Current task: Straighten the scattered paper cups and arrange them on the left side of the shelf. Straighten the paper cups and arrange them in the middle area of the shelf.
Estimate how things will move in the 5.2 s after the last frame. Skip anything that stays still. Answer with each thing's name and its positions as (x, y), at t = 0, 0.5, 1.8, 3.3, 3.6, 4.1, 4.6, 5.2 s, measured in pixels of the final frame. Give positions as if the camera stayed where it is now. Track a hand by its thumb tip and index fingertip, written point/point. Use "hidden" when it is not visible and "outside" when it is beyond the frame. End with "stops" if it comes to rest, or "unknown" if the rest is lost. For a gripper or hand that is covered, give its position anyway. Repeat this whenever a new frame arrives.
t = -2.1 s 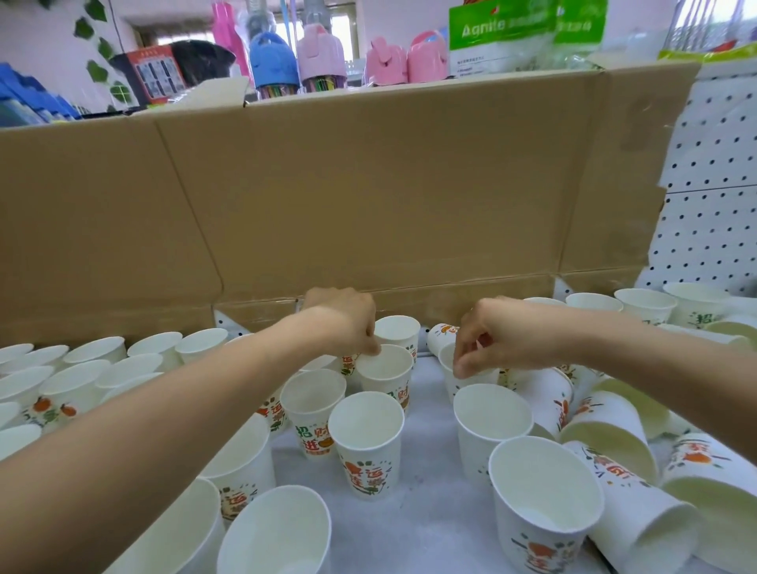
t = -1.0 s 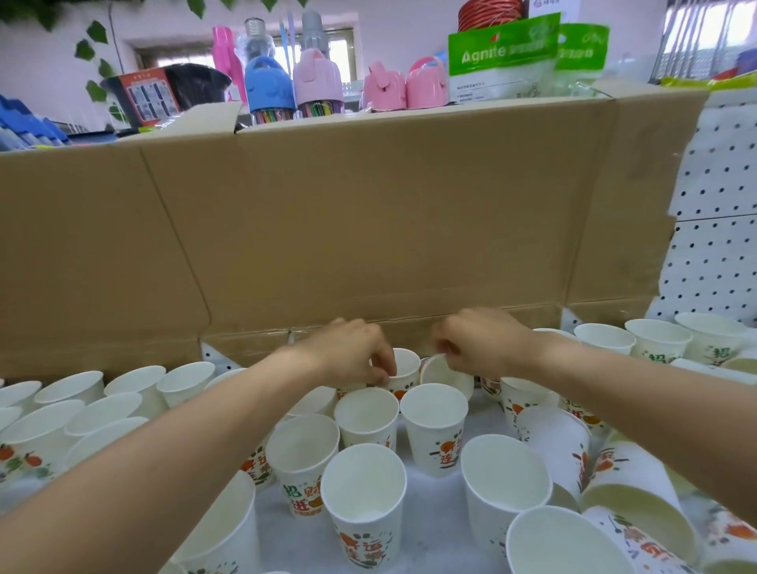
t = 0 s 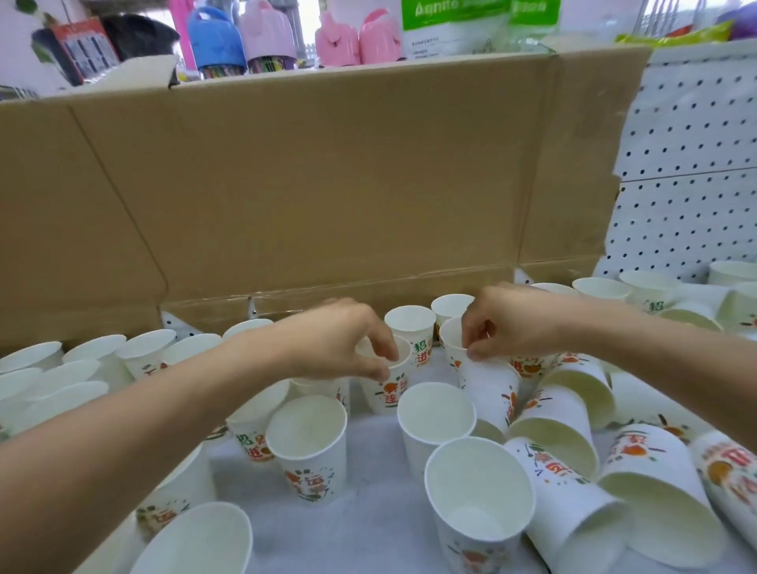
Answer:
printed white paper cup: (435, 424) (432, 411) (313, 547) (312, 530) stops
printed white paper cup: (568, 509) (568, 509) (568, 509) (458, 510) (463, 534) (444, 560) stops
printed white paper cup: (554, 428) (554, 428) (554, 428) (515, 416) (525, 464) (496, 479) stops
printed white paper cup: (491, 396) (491, 396) (491, 396) (491, 396) (491, 396) (491, 396) (445, 384) (462, 394)
left hand: (392, 371)/(399, 357) (414, 446)/(436, 432) (280, 550)/(314, 520) outside/(493, 498) outside/(507, 547) outside/(471, 521) (541, 567)/(514, 456) (538, 563)/(515, 454)
right hand: (470, 351)/(472, 354) outside/(491, 497) (602, 455)/(575, 431) (530, 462)/(491, 380) (542, 483)/(490, 416) (525, 373)/(490, 368) (425, 374)/(457, 377) (460, 381)/(477, 386)

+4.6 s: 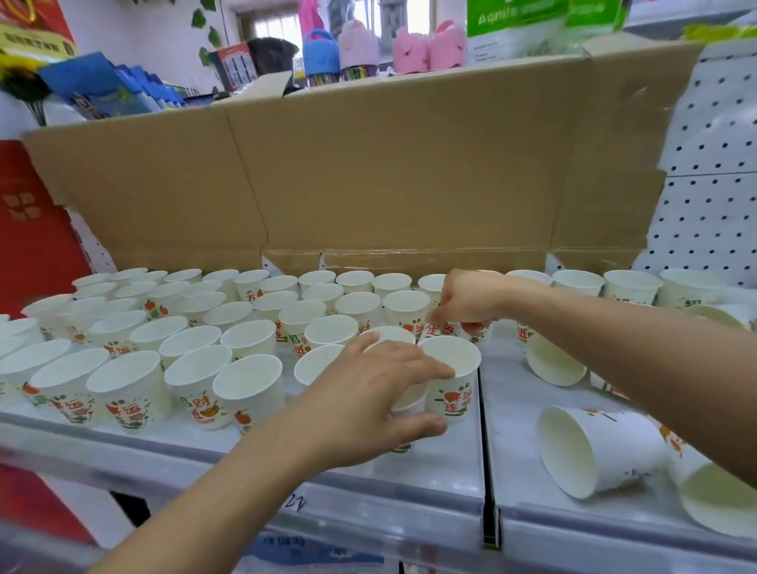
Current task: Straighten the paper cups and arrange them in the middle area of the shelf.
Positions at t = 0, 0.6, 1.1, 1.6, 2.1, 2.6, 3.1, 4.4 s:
printed white paper cup: (601, 450) (601, 450) (601, 450) (630, 454) (543, 396) (520, 373) (515, 364) (509, 365)
printed white paper cup: (710, 485) (710, 485) (710, 485) (726, 479) (680, 422) (626, 428) (560, 428) (560, 428)
left hand: (454, 419)/(463, 362) (455, 420)/(465, 363) (554, 462)/(549, 364) (656, 479)/(607, 381) (534, 406)/(596, 373) (542, 374)/(539, 334) (531, 369)/(541, 322) (536, 363)/(540, 315)
right hand: (431, 318)/(457, 324) (451, 322)/(463, 327) (529, 319)/(523, 323) (687, 467)/(701, 412) (657, 454)/(626, 366) (615, 440)/(571, 356) (586, 324)/(563, 323) (621, 295)/(579, 299)

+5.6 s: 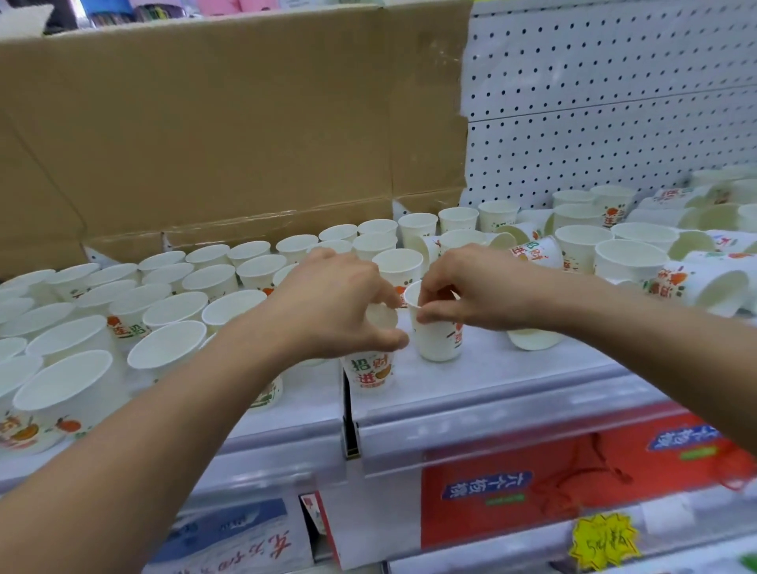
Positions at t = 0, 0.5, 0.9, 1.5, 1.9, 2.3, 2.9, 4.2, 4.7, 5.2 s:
printed white paper cup: (535, 334) (535, 334) (499, 304) (493, 321) stops
printed white paper cup: hidden hidden (429, 253) (429, 253) (429, 253) (442, 251) (430, 249) (437, 226) hidden hidden
printed white paper cup: (462, 243) (462, 243) (462, 243) (462, 243) (470, 252) (484, 265) (472, 263) (444, 270) (451, 277) (451, 277)
printed white paper cup: hidden hidden hidden hidden hidden hidden hidden (498, 230) (536, 221) (536, 221)
left hand: (415, 330)/(409, 295) (485, 307)/(472, 290) (428, 309)/(426, 307) (470, 295)/(458, 273) (436, 209)/(420, 225) (437, 238)/(414, 237) (439, 240)/(432, 239) (468, 262)/(459, 235) (521, 238)/(515, 214) (549, 254)/(568, 230)
right hand: (412, 313)/(430, 318) (521, 316)/(507, 285) (515, 273)/(504, 273) (500, 230)/(509, 246) (482, 245)/(474, 237) (498, 253)/(491, 252) (482, 251)/(475, 252) (479, 225)/(480, 231) (513, 193)/(512, 200) (578, 245)/(582, 250)

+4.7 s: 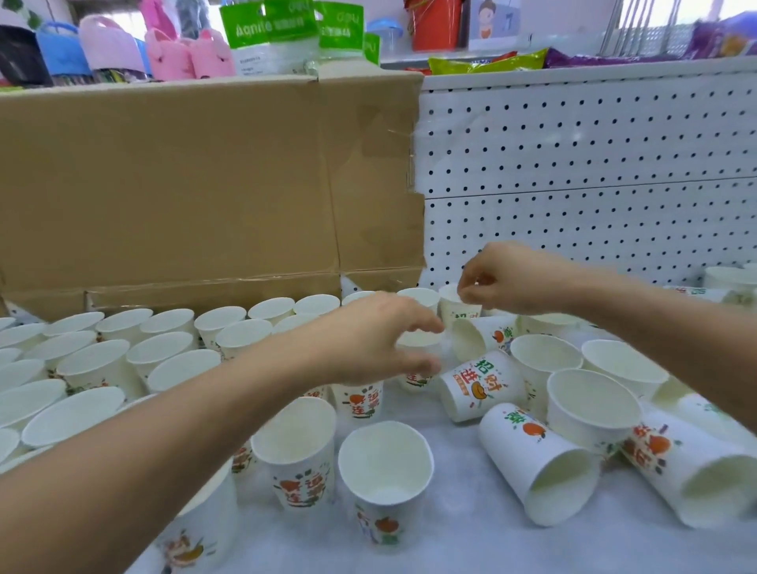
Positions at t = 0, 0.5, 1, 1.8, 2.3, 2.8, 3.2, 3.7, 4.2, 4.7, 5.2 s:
printed white paper cup: (386, 479) (386, 479) (386, 479) (386, 479) (378, 498) (360, 498) (346, 498) stops
printed white paper cup: (538, 462) (538, 462) (538, 462) (538, 462) (474, 460) (489, 530) (457, 487) (454, 496) (439, 471) stops
printed white paper cup: (591, 414) (591, 414) (591, 414) (591, 414) (591, 414) (591, 414) (587, 451) (540, 474) (538, 468) stops
printed white paper cup: (483, 385) (468, 397) (419, 396) (427, 390) stops
printed white paper cup: (544, 369) (536, 370) (494, 380) (485, 380) stops
printed white paper cup: (483, 336) (483, 336) (483, 336) (483, 336) (483, 336) (483, 336) (483, 336) (483, 336) (483, 336) (457, 319) (469, 324)
left hand: (446, 359)/(450, 321) (494, 375)/(525, 343) (412, 371)/(422, 377) (421, 369)/(422, 361) (446, 515)/(415, 436) (588, 561)/(510, 477) (456, 483)/(463, 477) (475, 536)/(479, 470) (463, 326)/(464, 316) (448, 335)/(441, 327) (449, 337)/(447, 329)
right hand: (457, 290)/(458, 297) (525, 374)/(534, 378) (501, 362)/(510, 372) (497, 387)/(494, 380) (471, 409)/(488, 426) (496, 397)/(519, 416) (605, 475)/(624, 470) (584, 521)/(566, 487) (553, 309)/(537, 314) (484, 313)/(473, 318) (477, 332)/(492, 329)

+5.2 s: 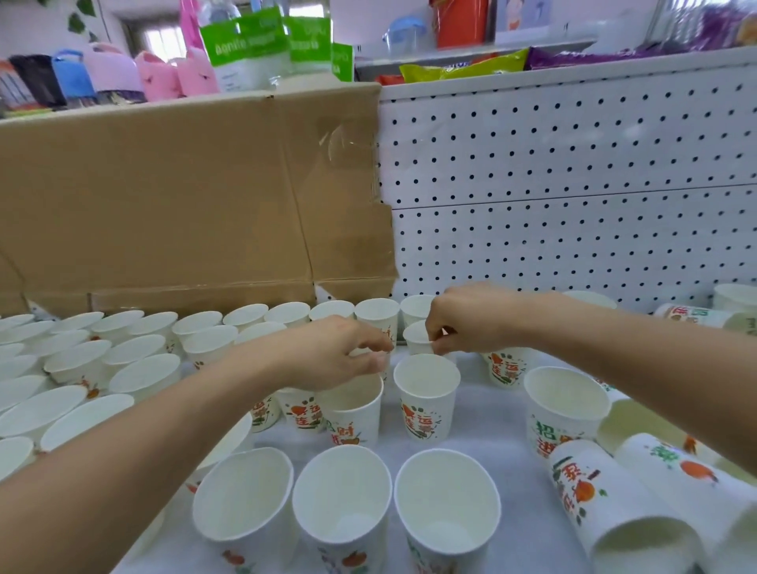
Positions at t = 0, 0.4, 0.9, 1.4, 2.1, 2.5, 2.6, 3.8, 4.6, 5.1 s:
printed white paper cup: (509, 365) (512, 350) (565, 347) (569, 344) (540, 341) (556, 341) (556, 341) (556, 341) hidden hidden
printed white paper cup: hidden (479, 329) (501, 338) (493, 320) (484, 327) (512, 318) hidden hidden hidden hidden
printed white paper cup: (564, 411) (564, 411) (564, 411) (564, 411) (564, 411) (564, 411) (570, 409) (494, 381) (490, 372) (490, 372)
printed white paper cup: (615, 509) (615, 509) (615, 509) (615, 509) (615, 509) (615, 509) (615, 509) (615, 509) (525, 484) (544, 514)
left hand: (389, 354)/(397, 345) (421, 329)/(432, 318) (513, 314)/(498, 307) (460, 304)/(463, 308) (462, 295)/(451, 297) (576, 353)/(571, 340) (585, 426)/(593, 389) (525, 363)/(513, 350) (513, 521)/(499, 423) (599, 537)/(581, 482)
right hand: (431, 349)/(444, 347) (489, 318)/(505, 328) (565, 344)/(576, 344) (567, 334)/(576, 334) (542, 341)/(538, 340) (609, 358)/(594, 356) (631, 393)/(616, 378) (563, 343)/(566, 336) (561, 444)/(556, 465) (704, 524)/outside

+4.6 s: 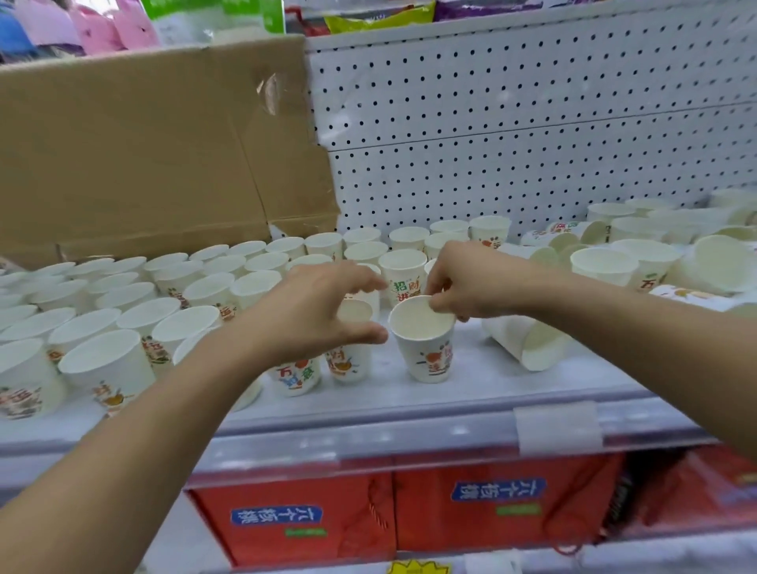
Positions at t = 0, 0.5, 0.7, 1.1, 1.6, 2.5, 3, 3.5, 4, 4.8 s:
printed white paper cup: (423, 338) (424, 342) (408, 338) (404, 333) (411, 333) stops
printed white paper cup: (526, 337) (519, 330) (524, 315) (462, 334) (471, 337) stops
printed white paper cup: (546, 279) (546, 279) (546, 279) (546, 279) (546, 279) (546, 279) (546, 279) (546, 279) (551, 275) (531, 270)
printed white paper cup: hidden (526, 263) (526, 263) (526, 263) (526, 263) (518, 241) (516, 246) (524, 239) stops
printed white paper cup: hidden hidden hidden hidden hidden (555, 243) (550, 236) (547, 230) stops
printed white paper cup: (603, 267) (603, 267) (603, 267) (603, 267) (603, 267) (603, 267) (603, 267) (603, 267) (588, 273) (566, 272)
left hand: (393, 333)/(391, 284) (442, 334)/(440, 311) (421, 323)/(423, 316) (403, 318)/(412, 316) (451, 326)/(458, 293) (500, 221)/(492, 223) (519, 232)/(513, 231) (533, 248)/(530, 237) (532, 247)/(528, 247) (523, 276)/(516, 269)
right hand: (437, 298)/(435, 314) (500, 317)/(588, 344) (518, 326)/(544, 346) (495, 321)/(480, 323) (562, 281)/(527, 277) (565, 214)/(554, 217) (535, 215)/(545, 216) (576, 227)/(580, 234) (594, 259)/(604, 261) (578, 272)/(587, 270)

